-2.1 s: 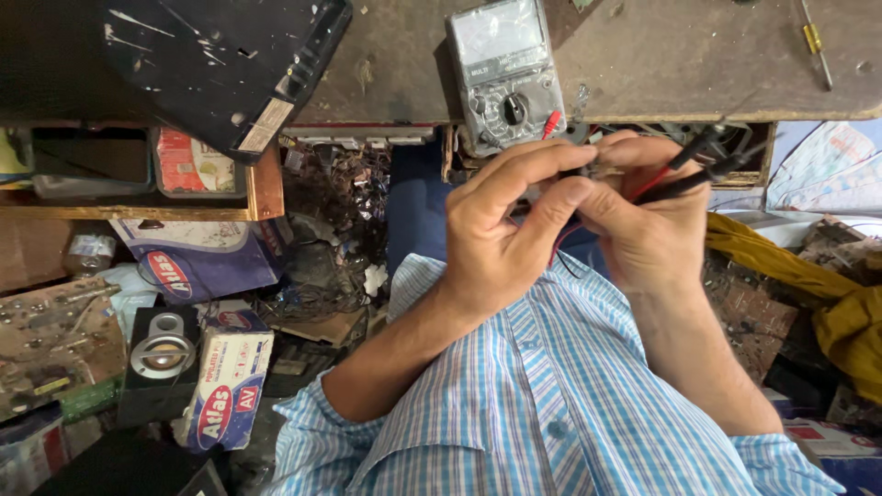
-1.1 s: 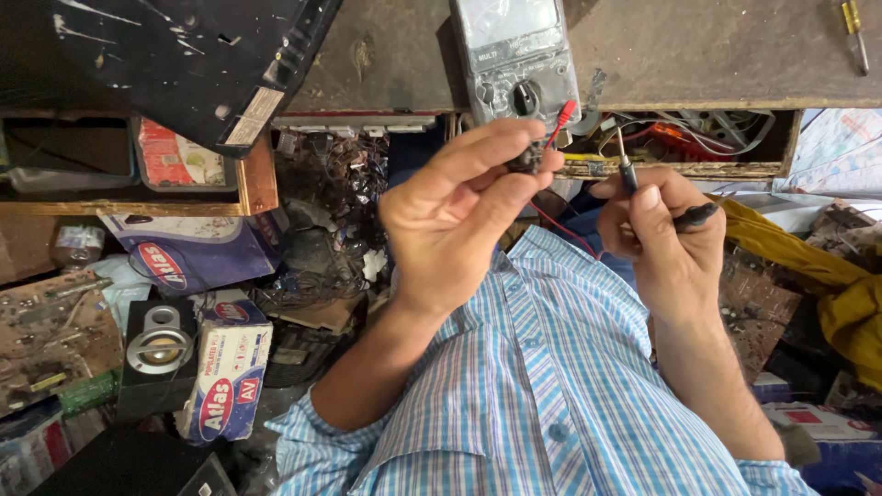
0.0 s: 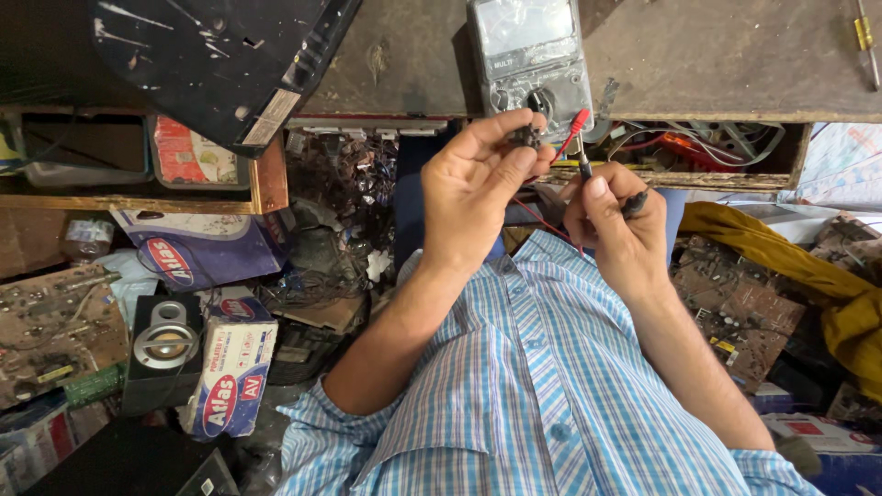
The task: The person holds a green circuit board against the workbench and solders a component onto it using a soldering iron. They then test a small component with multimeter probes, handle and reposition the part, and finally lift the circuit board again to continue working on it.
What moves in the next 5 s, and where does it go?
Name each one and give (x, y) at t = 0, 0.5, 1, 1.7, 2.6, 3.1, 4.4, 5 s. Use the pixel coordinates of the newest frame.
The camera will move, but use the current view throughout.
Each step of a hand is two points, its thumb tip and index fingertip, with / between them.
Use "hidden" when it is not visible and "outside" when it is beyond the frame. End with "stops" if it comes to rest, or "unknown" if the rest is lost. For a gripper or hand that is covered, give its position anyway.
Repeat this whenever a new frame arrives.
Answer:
small dark electronic component: (526, 138) (524, 133) (519, 147) (515, 164) (514, 162) (524, 170) (521, 164) (520, 164)
black multimeter probe with red lead: (584, 167) (570, 164) (547, 173) (562, 194) (581, 184) (580, 185) (556, 188) (547, 189)
black multimeter probe with black lead: (634, 204) (618, 197) (596, 208) (603, 222) (624, 213) (626, 214) (598, 220) (589, 220)
left hand: (528, 151)/(527, 113) (524, 148)/(525, 114) (519, 162)/(523, 132) (517, 179)/(513, 145) (518, 178)/(509, 138) (514, 181)/(524, 150) (522, 177)/(526, 142) (520, 177)/(526, 142)
right hand: (599, 179)/(573, 197) (586, 176)/(563, 198) (561, 187)/(549, 210) (569, 203)/(555, 222) (594, 194)/(566, 211) (595, 195)/(566, 212) (565, 198)/(558, 217) (553, 202)/(551, 216)

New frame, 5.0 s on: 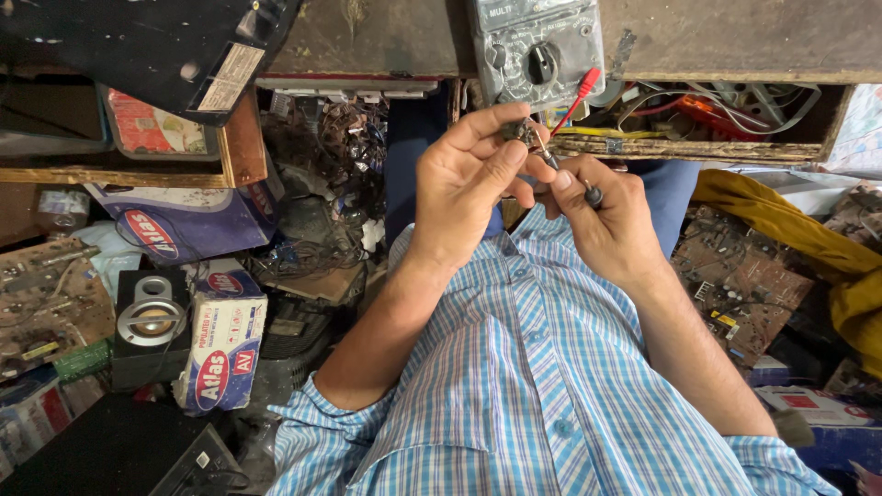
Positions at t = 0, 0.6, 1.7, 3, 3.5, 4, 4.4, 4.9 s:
black multimeter probe with red lead: (549, 160) (553, 168) (537, 166) (550, 175) (554, 182) (576, 158) (576, 157) (563, 158)
black multimeter probe with black lead: (594, 196) (655, 185) (575, 190) (620, 191) (618, 133) (630, 177) (633, 174) (621, 176)
right hand: (555, 175)/(552, 190) (605, 149)/(601, 158) (554, 184)/(569, 171) (582, 159)/(595, 153) (603, 149)/(616, 142) (577, 172)/(587, 163) (579, 170)/(589, 162) (565, 171)/(573, 160)

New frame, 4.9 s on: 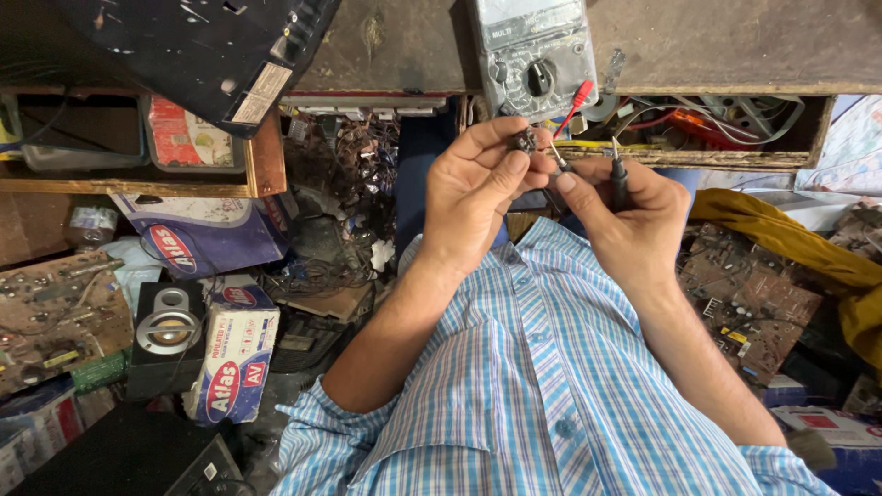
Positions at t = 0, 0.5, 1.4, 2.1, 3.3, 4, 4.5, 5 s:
small dark electronic component: (524, 141) (528, 142) (532, 150) (413, 48) stops
black multimeter probe with red lead: (564, 167) (556, 167) (547, 175) (595, 166) (533, 151) (505, 179) (486, 180) (486, 175)
black multimeter probe with black lead: (619, 182) (611, 185) (583, 192) (586, 198) (614, 169) (551, 203) (537, 199) hidden
left hand: (519, 157)/(523, 122) (521, 156)/(528, 124) (526, 165)/(526, 134) (425, 48)/(406, 28) (528, 143)/(547, 133) (526, 160)/(527, 158) (518, 157)/(515, 157) (514, 156)/(512, 153)
right hand: (566, 178)/(573, 168) (561, 180)/(567, 168) (570, 179)/(575, 153) (588, 206)/(585, 193) (610, 181)/(607, 168) (571, 160)/(581, 141) (521, 61)/outside (505, 191)/(529, 96)

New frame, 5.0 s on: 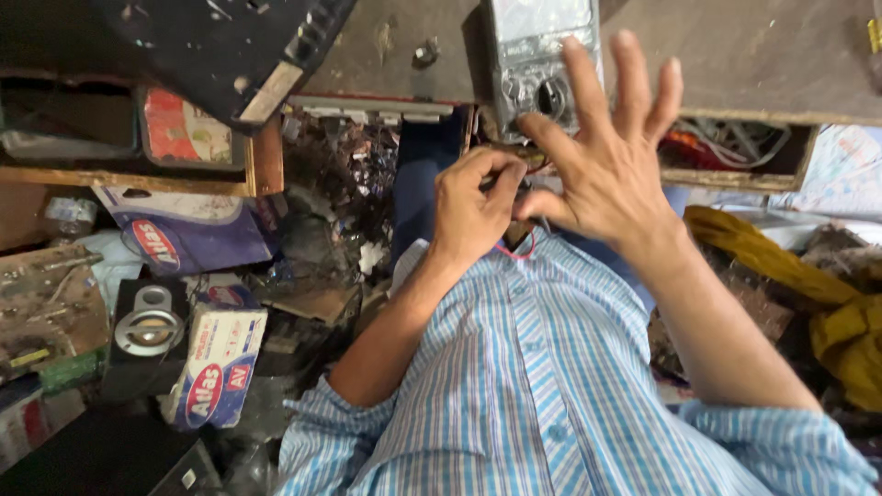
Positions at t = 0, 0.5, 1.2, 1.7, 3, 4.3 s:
small dark electronic component: (426, 52) (426, 52) (425, 51) (542, 125) (533, 141) (539, 156)
black multimeter probe with red lead: (489, 183) (527, 183) (585, 184) (604, 174) (559, 178) (554, 179)
black multimeter probe with black lead: hidden hidden (597, 210) (596, 208) (571, 206) (593, 207)
left hand: (517, 167)/(516, 164) (548, 179)/(544, 172) (439, 51)/(417, 15) (535, 139)/(545, 110) (530, 152)/(541, 121) (540, 169)/(543, 135)
right hand: (510, 200)/(536, 109) (562, 207)/(557, 187) (596, 220)/(587, 205) (609, 216)/(603, 196) (569, 216)/(561, 199) (559, 183)/(569, 178)

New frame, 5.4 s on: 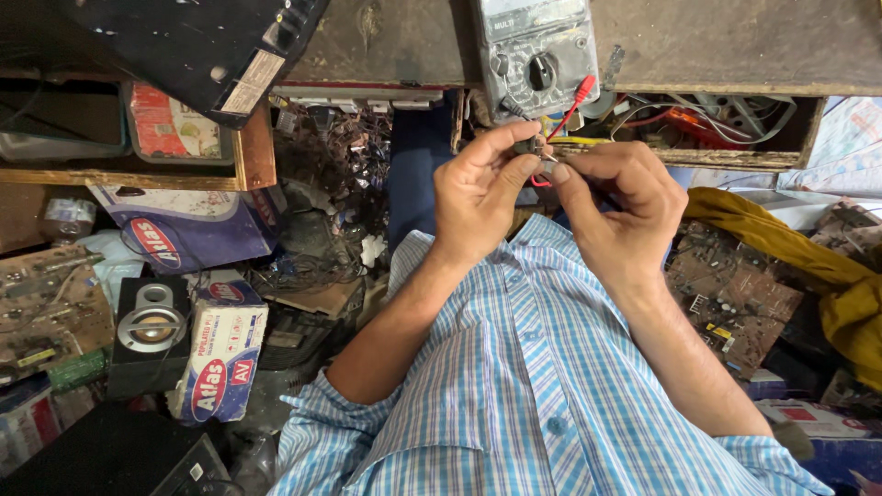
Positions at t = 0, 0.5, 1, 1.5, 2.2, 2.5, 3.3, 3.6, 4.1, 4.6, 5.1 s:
small dark electronic component: (529, 145) (534, 152) (534, 153) (526, 135) (517, 129) (524, 133) (514, 149) (525, 155) (528, 157) (520, 149) (525, 155)
black multimeter probe with black lead: (595, 190) (596, 188) (603, 186) (599, 187) (611, 200) (611, 199) hidden hidden hidden hidden hidden
left hand: (532, 158)/(535, 126) (538, 165)/(543, 133) (536, 168)/(540, 134) (524, 148)/(530, 112) (519, 144)/(517, 108) (527, 154)/(526, 111) (523, 163)/(518, 121) (531, 170)/(525, 128) stops
right hand: (564, 169)/(574, 164) (569, 159)/(579, 161) (568, 158)/(575, 162) (557, 176)/(569, 155) (552, 178)/(564, 164) (551, 177)/(563, 163) (564, 170)/(570, 163) (550, 169)/(553, 157) (550, 175)/(554, 164) (562, 171)/(566, 162) (552, 172)/(554, 163)

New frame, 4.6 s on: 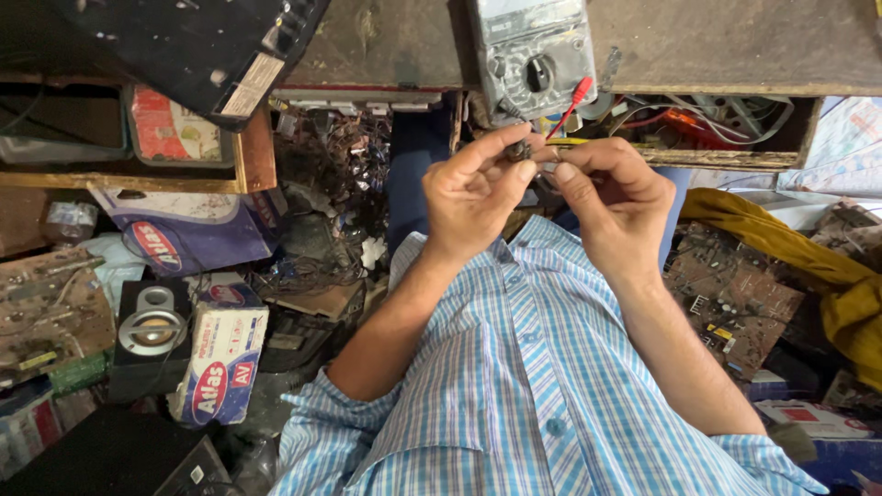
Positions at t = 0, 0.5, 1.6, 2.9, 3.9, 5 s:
small dark electronic component: (518, 150) (524, 156) (524, 142) (488, 121) (493, 122) (507, 130)
black multimeter probe with red lead: (547, 169) (545, 170) (543, 154) (557, 158) (571, 152) (543, 168)
black multimeter probe with black lead: hidden hidden hidden (615, 193) (617, 195) (595, 201)
left hand: (527, 167)/(524, 126) (530, 172)/(525, 131) (529, 157)/(527, 117) (501, 140)/(492, 100) (495, 137)/(489, 105) (506, 145)/(514, 111)
right hand: (561, 172)/(564, 162) (550, 173)/(553, 164) (548, 164)/(549, 151) (562, 180)/(566, 166) (571, 172)/(569, 162) (548, 182)/(547, 175)

